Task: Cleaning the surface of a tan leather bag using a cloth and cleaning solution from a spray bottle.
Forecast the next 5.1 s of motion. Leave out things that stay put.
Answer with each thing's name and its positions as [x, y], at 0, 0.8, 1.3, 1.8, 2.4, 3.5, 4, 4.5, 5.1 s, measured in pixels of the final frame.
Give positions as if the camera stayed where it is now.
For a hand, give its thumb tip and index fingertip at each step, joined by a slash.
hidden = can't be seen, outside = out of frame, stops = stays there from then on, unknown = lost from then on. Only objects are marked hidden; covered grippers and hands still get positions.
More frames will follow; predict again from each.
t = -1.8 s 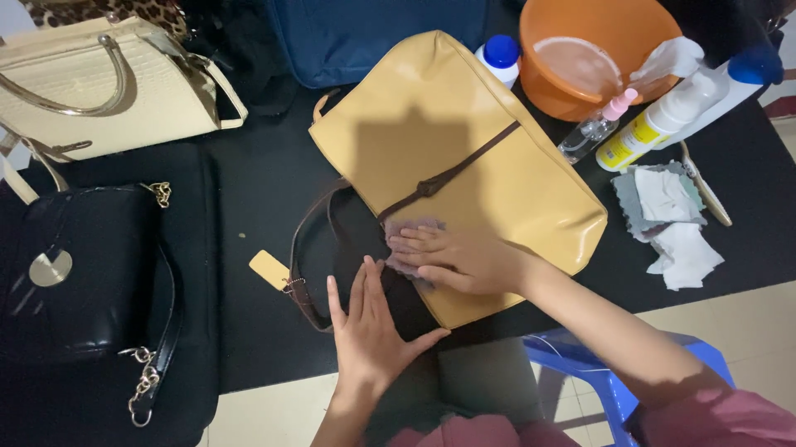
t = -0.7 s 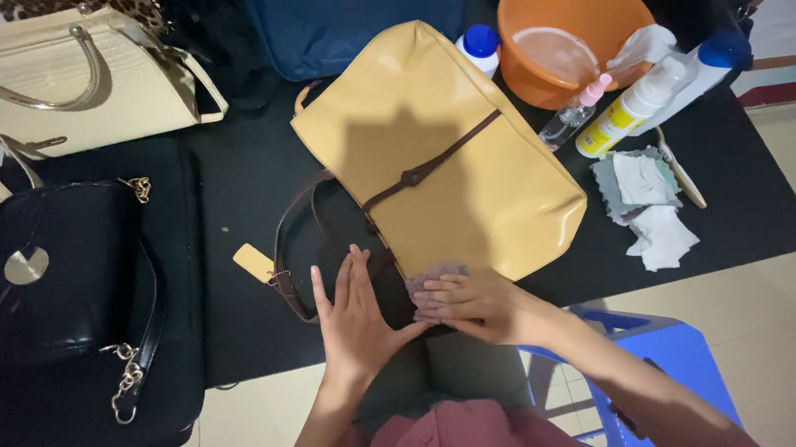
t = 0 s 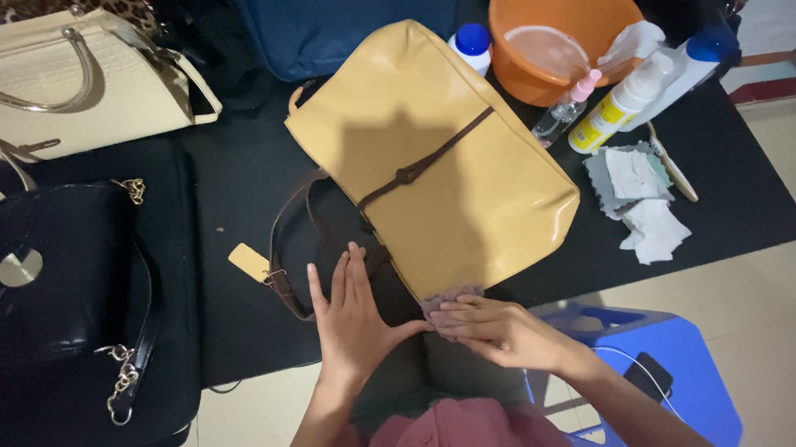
purple cloth: [450, 310] [455, 275] [419, 278] [465, 255] [489, 246] [553, 213] [599, 180] [440, 218] [479, 211]
left hand: [433, 324]/[356, 249] [430, 313]/[369, 248] [425, 313]/[358, 248] [426, 313]/[353, 248] [427, 315]/[354, 246] [431, 312]/[356, 244] [430, 313]/[360, 246] [440, 326]/[418, 270] [431, 316]/[417, 270]
right hand: [459, 341]/[436, 332] [465, 292]/[446, 270] [408, 325]/[397, 281] [454, 309]/[442, 257] [472, 300]/[466, 252] [533, 261]/[534, 211] [587, 224]/[589, 171] [442, 265]/[427, 219] [470, 274]/[458, 222]

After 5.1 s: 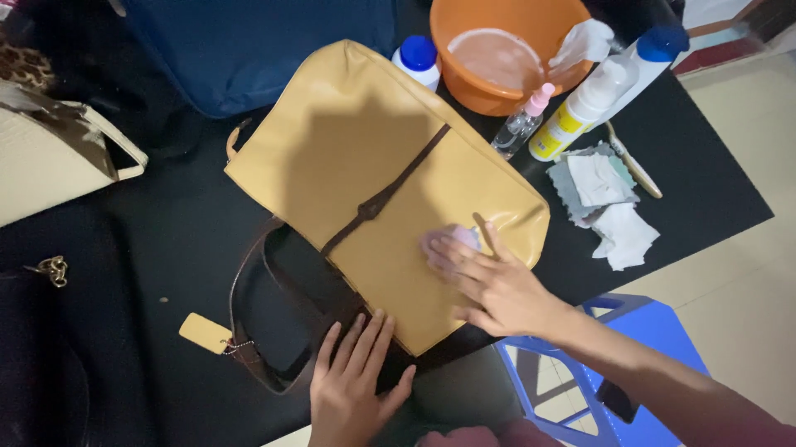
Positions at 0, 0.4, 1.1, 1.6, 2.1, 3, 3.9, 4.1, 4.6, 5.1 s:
purple cloth: [449, 247] [488, 231] [525, 209] [446, 211] [468, 145] [494, 191] [476, 220] [406, 316] [423, 305] [510, 262]
right hand: [448, 315]/[429, 261] [480, 289]/[468, 243] [478, 253]/[515, 204] [420, 249]/[433, 208] [420, 191]/[450, 132] [451, 233]/[470, 171] [446, 281]/[453, 220] [405, 371]/[387, 312] [408, 359]/[400, 305] [472, 303]/[485, 249]

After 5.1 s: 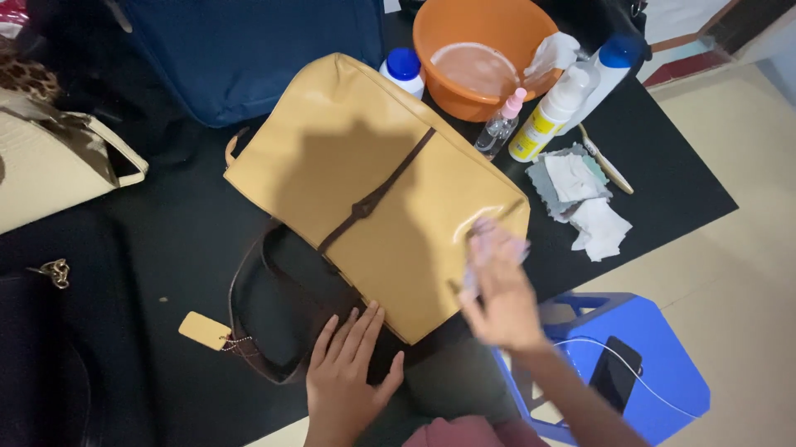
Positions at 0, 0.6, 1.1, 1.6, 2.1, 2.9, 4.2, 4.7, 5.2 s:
purple cloth: [495, 252] [429, 199] [448, 197] [373, 243] [467, 226] [403, 294] [523, 207] [609, 160] [572, 182]
left hand: [398, 350]/[383, 309] [396, 352]/[381, 312] [385, 350]/[367, 330] [380, 355]/[364, 351] [386, 350]/[363, 350] [386, 350]/[363, 352] [387, 350]/[364, 353] [380, 353]/[364, 347] [374, 349]/[364, 333]
right hand: [461, 293]/[471, 241] [398, 238]/[410, 182] [423, 224]/[426, 178] [335, 289]/[359, 223] [442, 262]/[448, 210] [390, 338]/[377, 284] [513, 238]/[508, 192] [629, 145]/[623, 143] [607, 163]/[598, 161]

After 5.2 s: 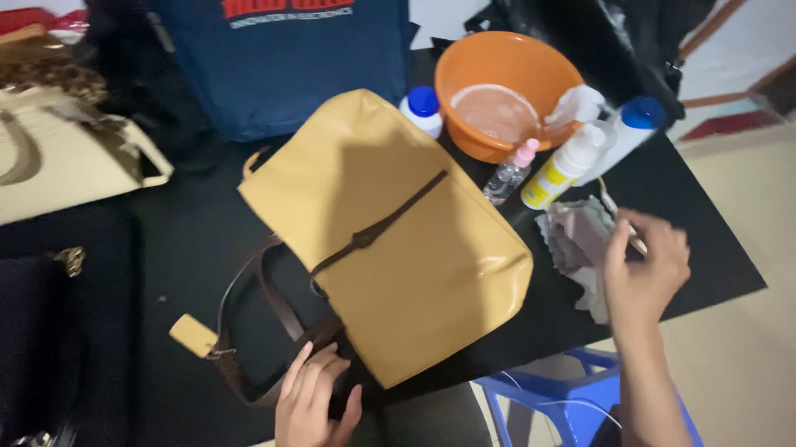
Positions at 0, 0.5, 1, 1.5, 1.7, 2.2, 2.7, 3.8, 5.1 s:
tan leather bag: [388, 235] [388, 232] [390, 233] [351, 235] [360, 250] [358, 320] [368, 331] [295, 227] [315, 245]
left hand: [354, 382]/[347, 364] [239, 184]/[230, 194] [267, 174]/[249, 180] [229, 120]/[217, 86] [285, 116]/[287, 67] [370, 189]/[390, 144] [148, 440]/outside [93, 161]/[124, 163] [330, 382]/[319, 352]
right hand: [621, 225]/[612, 221] [492, 224]/[496, 226] [497, 249]/[488, 233] [504, 258]/[468, 243] [549, 204]/[527, 151] [428, 196]/[454, 213] [491, 236]/[476, 226] [416, 313]/[428, 347] [512, 180]/[552, 160]

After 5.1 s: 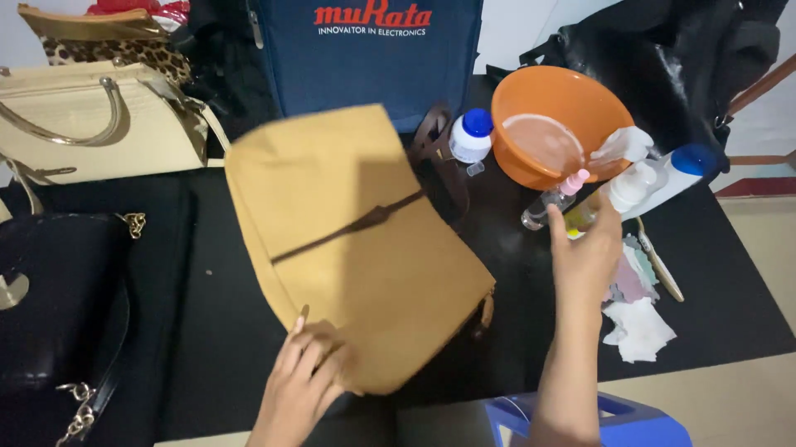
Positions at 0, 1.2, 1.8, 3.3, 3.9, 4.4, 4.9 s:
clear spray bottle with pink nozzle: [552, 202] [577, 311] [605, 316] [466, 339] [385, 300] [340, 289] [345, 283]
white cloth: [638, 329] [638, 329] [638, 329] [310, 322] [289, 341] [344, 373] [344, 374]
left hand: [354, 374]/[347, 344] [350, 391]/[341, 347] [353, 399]/[330, 349] [309, 323]/[309, 307] [260, 362]/[266, 314] [334, 389]/[334, 358] [328, 383]/[335, 357]
right hand: [554, 207]/[594, 193] [605, 296]/[565, 282] [631, 301]/[609, 292] [463, 268]/[420, 274] [352, 262]/[345, 233] [312, 277]/[293, 265] [317, 270]/[299, 262]

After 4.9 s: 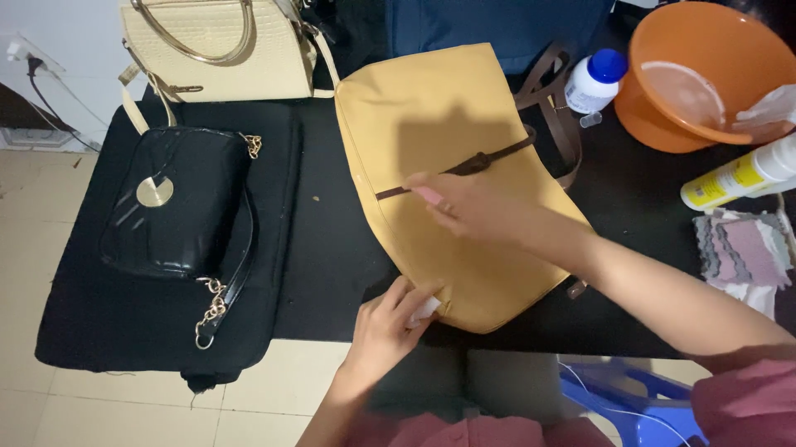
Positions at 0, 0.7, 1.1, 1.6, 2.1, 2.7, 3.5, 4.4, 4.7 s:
clear spray bottle with pink nozzle: [458, 216] [517, 198] [577, 173] [581, 171] [477, 243] [526, 220] [599, 197] [511, 260] [511, 266]
right hand: [429, 202]/[410, 191] [484, 186]/[475, 179] [545, 174]/[533, 141] [546, 170]/[533, 140] [472, 224]/[443, 224] [491, 222]/[473, 202] [552, 189]/[548, 168] [477, 259]/[463, 244] [476, 263]/[465, 253]

